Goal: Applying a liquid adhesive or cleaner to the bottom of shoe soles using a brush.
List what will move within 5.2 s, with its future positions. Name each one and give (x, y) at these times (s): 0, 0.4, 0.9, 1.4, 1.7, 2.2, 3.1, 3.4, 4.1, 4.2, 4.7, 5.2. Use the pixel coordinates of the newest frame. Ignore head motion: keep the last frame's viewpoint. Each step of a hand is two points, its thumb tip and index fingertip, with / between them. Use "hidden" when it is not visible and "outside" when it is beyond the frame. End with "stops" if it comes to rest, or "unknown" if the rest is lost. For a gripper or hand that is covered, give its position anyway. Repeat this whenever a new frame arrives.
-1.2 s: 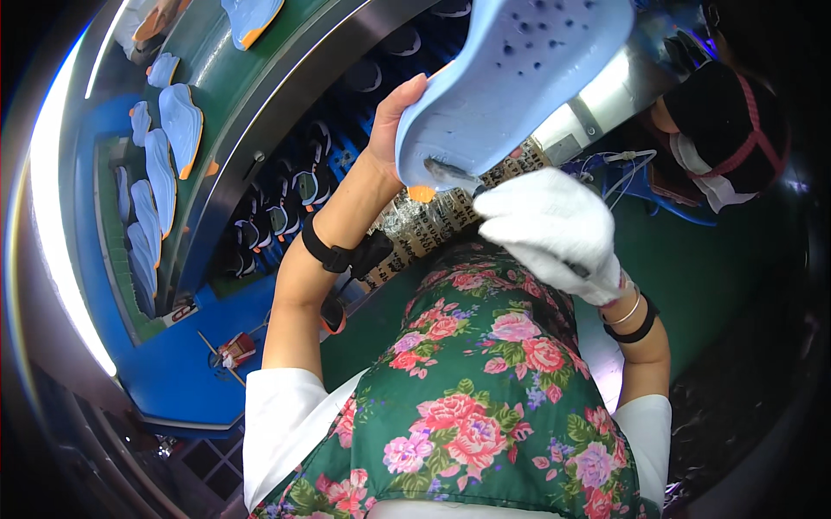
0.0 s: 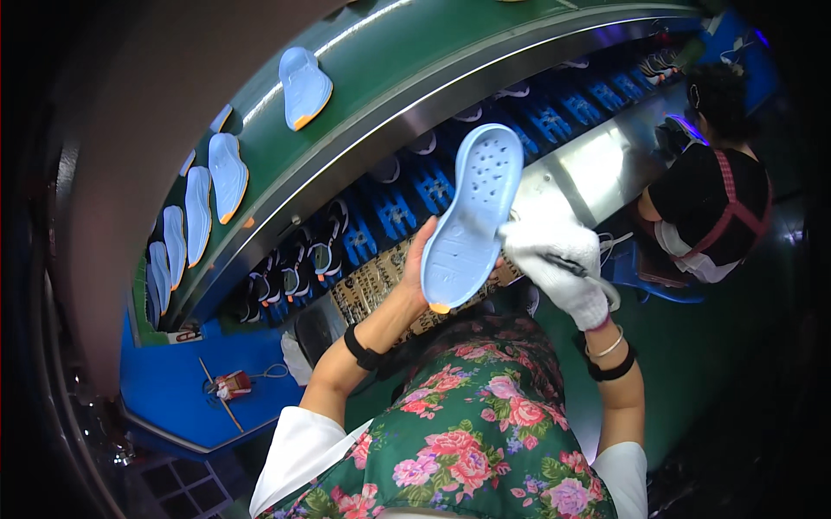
light blue shoe sole with orange toe tip: (473, 218) (397, 84) (372, 57) (365, 51) stops
light blue shoe sole with orange toe tip: hidden outside outside outside outside (446, 251) (497, 236) (503, 232) (489, 216) (489, 212) (489, 194) (481, 181)
black-handled glue brush with feed tube: (545, 256) (580, 241) (568, 242) (579, 239) (583, 234) (578, 208) (543, 222) (542, 205) (533, 203) (521, 208) (520, 250) (510, 272)
left hand: (425, 214)/(480, 218) (323, 114)/(407, 70) (341, 79)/(387, 47) (501, 19)/(495, 8) (449, 24)/(441, 15) (388, 176)/(400, 177) (435, 213)/(483, 202) (440, 213)/(506, 201) (435, 196)/(490, 184) (439, 194)/(492, 187) (424, 180)/(508, 185) (408, 175)/(497, 177)
right hand: (517, 253)/(514, 240) (580, 247)/(583, 231) (566, 244)/(567, 233) (574, 242)/(574, 230) (579, 235)/(577, 226) (574, 216)/(572, 202) (534, 235)/(537, 218) (538, 218)/(537, 196) (531, 223)/(527, 203) (518, 240)/(513, 223) (520, 266)/(515, 251) (510, 286)/(506, 279)

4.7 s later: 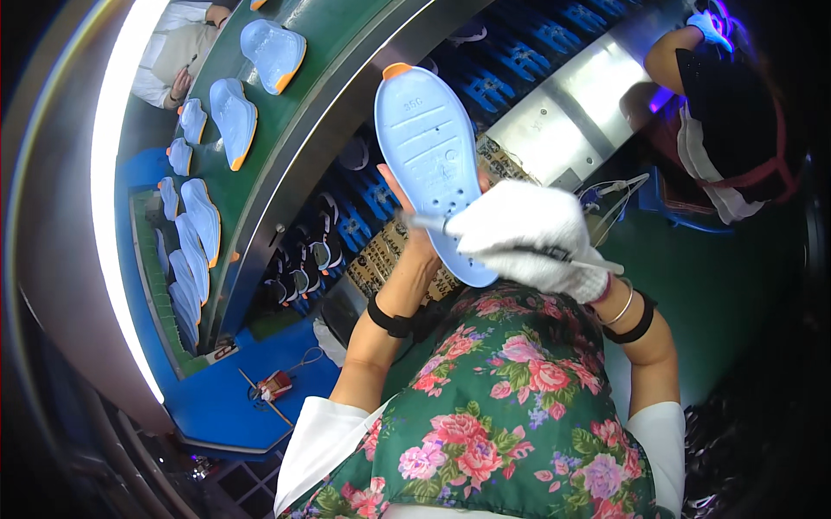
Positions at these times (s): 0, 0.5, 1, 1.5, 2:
light blue shoe sole with orange toe tip: (435, 173) (423, 158) (461, 164) (487, 176) (508, 184)
black-handled glue brush with feed tube: (478, 237) (477, 261) (493, 275) (533, 229) (556, 204)
left hand: (372, 169)/(468, 149) (358, 167)/(453, 143) (384, 133)/(493, 142) (429, 140)/(504, 144) (503, 189)/(532, 189)
right hand: (483, 256)/(469, 242) (481, 276)/(469, 273) (497, 301)/(478, 290) (531, 241)/(524, 232) (556, 210)/(554, 203)

